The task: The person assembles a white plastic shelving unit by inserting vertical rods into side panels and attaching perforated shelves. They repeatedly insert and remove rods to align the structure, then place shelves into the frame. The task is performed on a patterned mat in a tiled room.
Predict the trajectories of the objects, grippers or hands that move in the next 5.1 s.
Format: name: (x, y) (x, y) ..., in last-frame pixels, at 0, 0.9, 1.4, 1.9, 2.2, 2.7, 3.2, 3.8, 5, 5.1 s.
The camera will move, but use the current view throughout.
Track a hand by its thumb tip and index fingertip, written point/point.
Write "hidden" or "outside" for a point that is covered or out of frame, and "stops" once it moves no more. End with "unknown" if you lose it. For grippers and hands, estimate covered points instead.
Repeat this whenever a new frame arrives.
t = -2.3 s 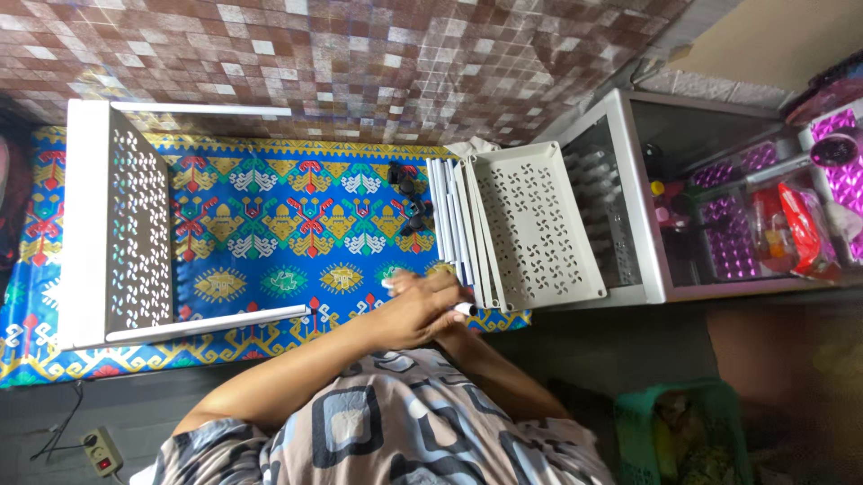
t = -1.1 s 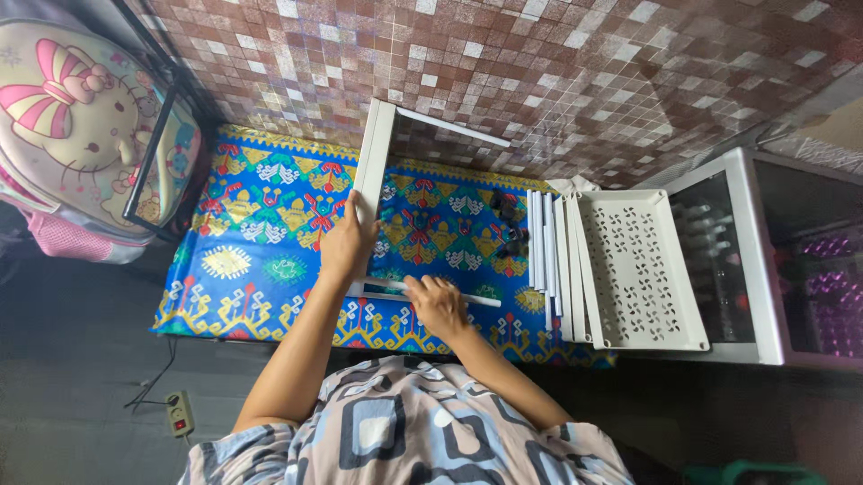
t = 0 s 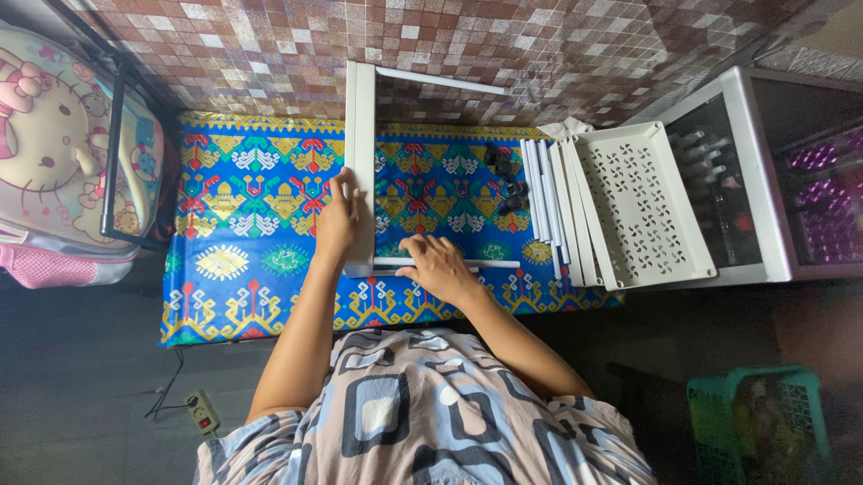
white perforated shelf tray: (360, 168) (358, 200) (362, 218) (358, 222) (355, 221) (355, 222) (356, 217) (374, 203) (370, 181) (373, 181)
white plastic rod: (446, 263) (556, 192) hidden hidden hidden hidden hidden hidden hidden hidden
white plastic rod: (441, 81) (437, 95) (448, 127) (446, 132) (444, 128) (457, 139) (541, 185) hidden hidden hidden
white plastic rod: (425, 271) (429, 298) (423, 315) (414, 319) (413, 319) (411, 322) (435, 283) (470, 287) (453, 281) (456, 287)
left hand: (357, 191)/(344, 173) (337, 230)/(321, 210) (354, 249)/(336, 227) (353, 250)/(338, 233) (350, 250)/(337, 233) (348, 250)/(334, 234) (355, 299)/(334, 283) (371, 235)/(370, 226) (349, 220)/(356, 211) (350, 219)/(357, 213)
right hand: (401, 267)/(407, 249) (533, 185)/(542, 174) (467, 132)/(477, 114) (412, 130)/(412, 120) (405, 127)/(406, 121) (401, 133)/(403, 134) (533, 148)/(534, 133) (548, 169)/(553, 158) (393, 289)/(393, 284) (393, 289)/(396, 284)

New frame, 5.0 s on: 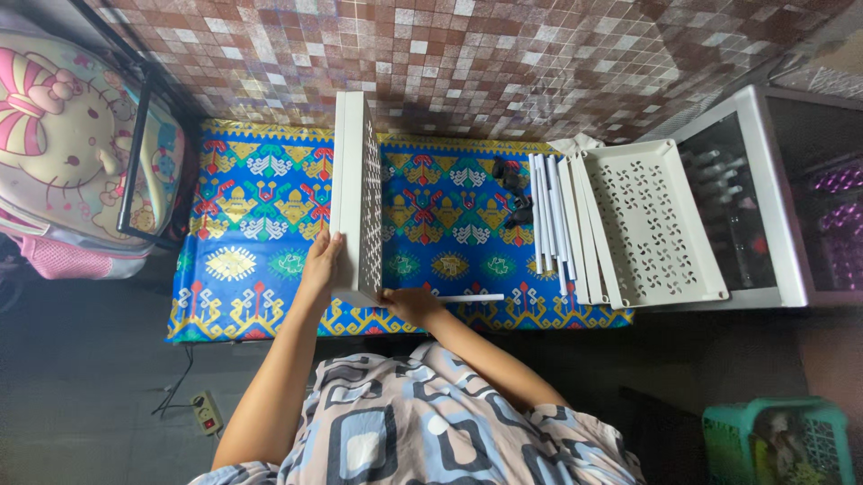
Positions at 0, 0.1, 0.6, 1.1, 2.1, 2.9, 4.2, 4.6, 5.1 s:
white perforated shelf tray: (359, 198) (362, 198) (388, 198) (410, 227) stops
white plastic rod: (445, 299) (448, 304) (541, 207) (541, 199) hidden hidden hidden hidden hidden
white wiping cloth: (576, 143) (576, 143) (576, 143) (576, 143) (559, 105) (456, 255) (416, 245) (412, 186) (405, 274)
left hand: (338, 236)/(347, 227) (339, 235)/(348, 228) (380, 247)/(376, 239) (455, 271)/(447, 263) (366, 272)/(363, 252) (452, 271)/(439, 273) (372, 228)/(365, 204) (366, 227)/(361, 206) (362, 228)/(355, 207)
right hand: (383, 305)/(384, 300) (384, 305)/(389, 299) (535, 200)/(539, 182) (550, 171)/(557, 156) (542, 108)/(559, 97) (470, 240)/(480, 216) (403, 273)/(400, 269) (385, 218)/(392, 188) (383, 304)/(375, 286)

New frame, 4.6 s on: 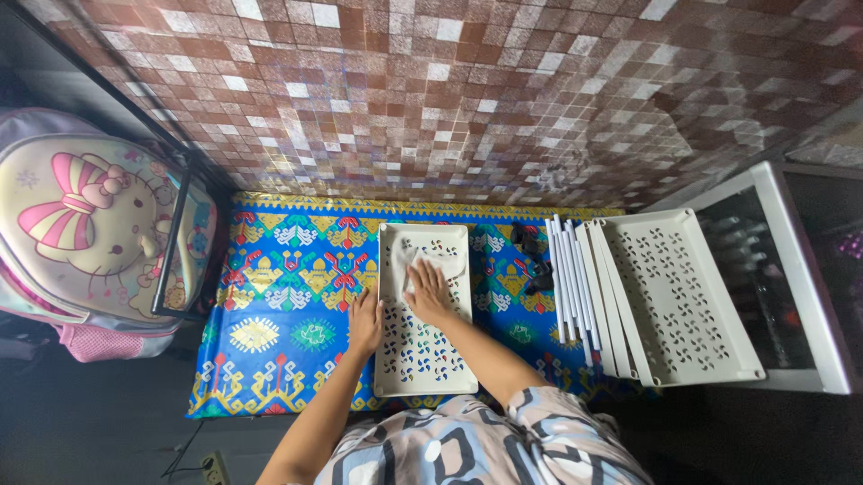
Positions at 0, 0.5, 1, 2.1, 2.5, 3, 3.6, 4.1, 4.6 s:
white perforated shelf tray: (425, 310) (422, 305) (422, 304) (430, 301) (431, 311) (433, 300) (439, 301) (448, 313) (420, 306)
white wiping cloth: (425, 259) (418, 345) (419, 248) (432, 354) (434, 267) (432, 286) (428, 339) (443, 320) (473, 310)
left hand: (380, 300)/(375, 279) (377, 302)/(370, 281) (379, 301)/(373, 282) (386, 297)/(381, 277) (388, 301)/(384, 281) (389, 292)/(387, 273) (398, 293)/(394, 272) (452, 408)/(443, 397) (392, 351)/(408, 362)
right hand: (399, 291)/(406, 262) (398, 378)/(389, 358) (398, 260)/(406, 238) (427, 374)/(413, 359) (424, 291)/(424, 268) (405, 326)/(405, 306) (412, 369)/(407, 345) (436, 333)/(439, 318) (485, 347)/(478, 314)

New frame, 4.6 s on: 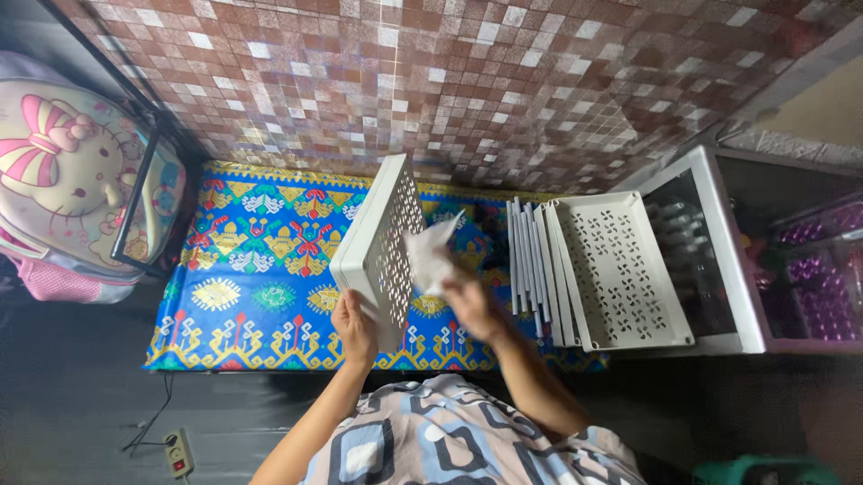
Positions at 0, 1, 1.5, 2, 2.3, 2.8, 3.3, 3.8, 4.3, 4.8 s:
white perforated shelf tray: (382, 249) (378, 255) (401, 249) (407, 240) (403, 236) (285, 244) (249, 226) (236, 235) stops
white perforated shelf tray: (622, 271) (622, 271) (622, 271) (622, 271) (622, 271) (622, 271) (631, 255) (615, 245) (405, 256) (432, 268)
white wiping cloth: (431, 253) (402, 195) (410, 172) (421, 281) (423, 172) (364, 332) (583, 269) (549, 275) (394, 297) (421, 192)
left hand: (353, 293)/(368, 305) (361, 295)/(375, 311) (376, 293)/(385, 310) (387, 291)/(399, 303) (374, 291)/(387, 306) (221, 312)/(234, 278) (167, 306)/(183, 306) (411, 271)/(403, 256) (362, 264)/(376, 264) (386, 280)/(401, 274)
right hand: (440, 287)/(436, 257) (394, 230)/(403, 213) (415, 229)/(414, 208) (419, 301)/(405, 287) (419, 228)/(422, 212) (383, 341)/(369, 325) (571, 277)/(589, 271) (541, 281)/(552, 273) (417, 304)/(407, 287) (409, 221)/(411, 196)

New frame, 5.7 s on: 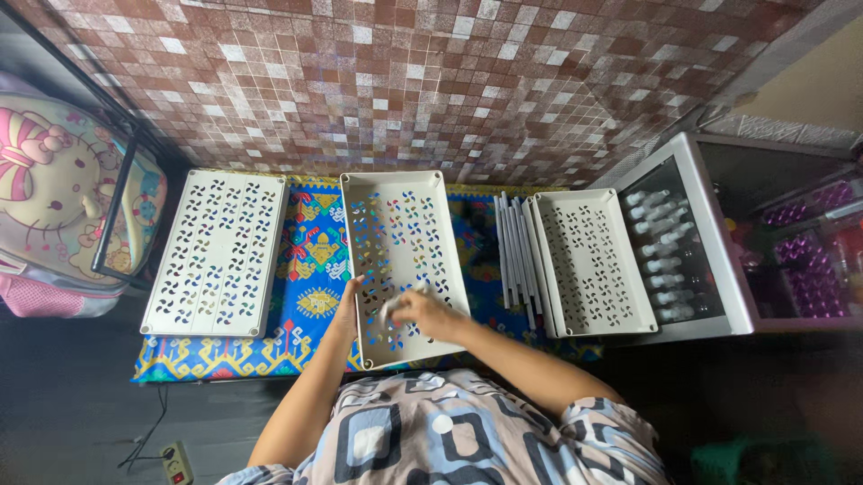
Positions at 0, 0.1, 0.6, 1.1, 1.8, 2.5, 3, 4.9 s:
white perforated shelf tray: (403, 267) (413, 266) (403, 257) (411, 266) (417, 261) (384, 247) (380, 272) (384, 261)
white wiping cloth: (398, 307) (406, 240) (393, 281) (369, 279) (433, 257) (539, 208) (418, 163) (436, 166)
left hand: (358, 276)/(383, 274) (367, 277)/(389, 276) (357, 270)/(380, 273) (359, 272)/(381, 272) (373, 267)/(380, 266) (354, 275)/(374, 276) (390, 303)/(409, 299) (381, 305)/(397, 296)
right hand: (402, 306)/(400, 304) (421, 250)/(422, 249) (409, 286)/(403, 282) (386, 295)/(375, 286) (440, 266)/(438, 257) (532, 233)/(527, 222) (418, 200)/(409, 192) (427, 200)/(427, 194)

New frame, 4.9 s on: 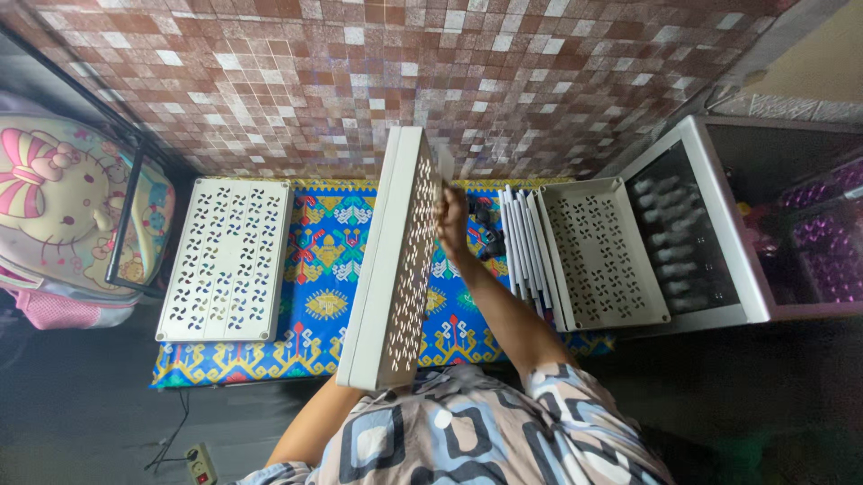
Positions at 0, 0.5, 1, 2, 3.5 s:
white perforated shelf tray: (394, 256) (378, 256) (371, 261) (346, 267) (227, 261)
white wiping cloth: (444, 167) (418, 135) (394, 186) (382, 282) hidden
left hand: (392, 306)/(408, 297) (384, 304)/(398, 294) (381, 307)/(392, 295) (372, 309)/(380, 296) (295, 284)/(307, 262)
right hand: (435, 201)/(436, 195) (420, 181)/(415, 163) (402, 222)/(399, 211) (391, 301)/(388, 303) (562, 279)/(566, 281)

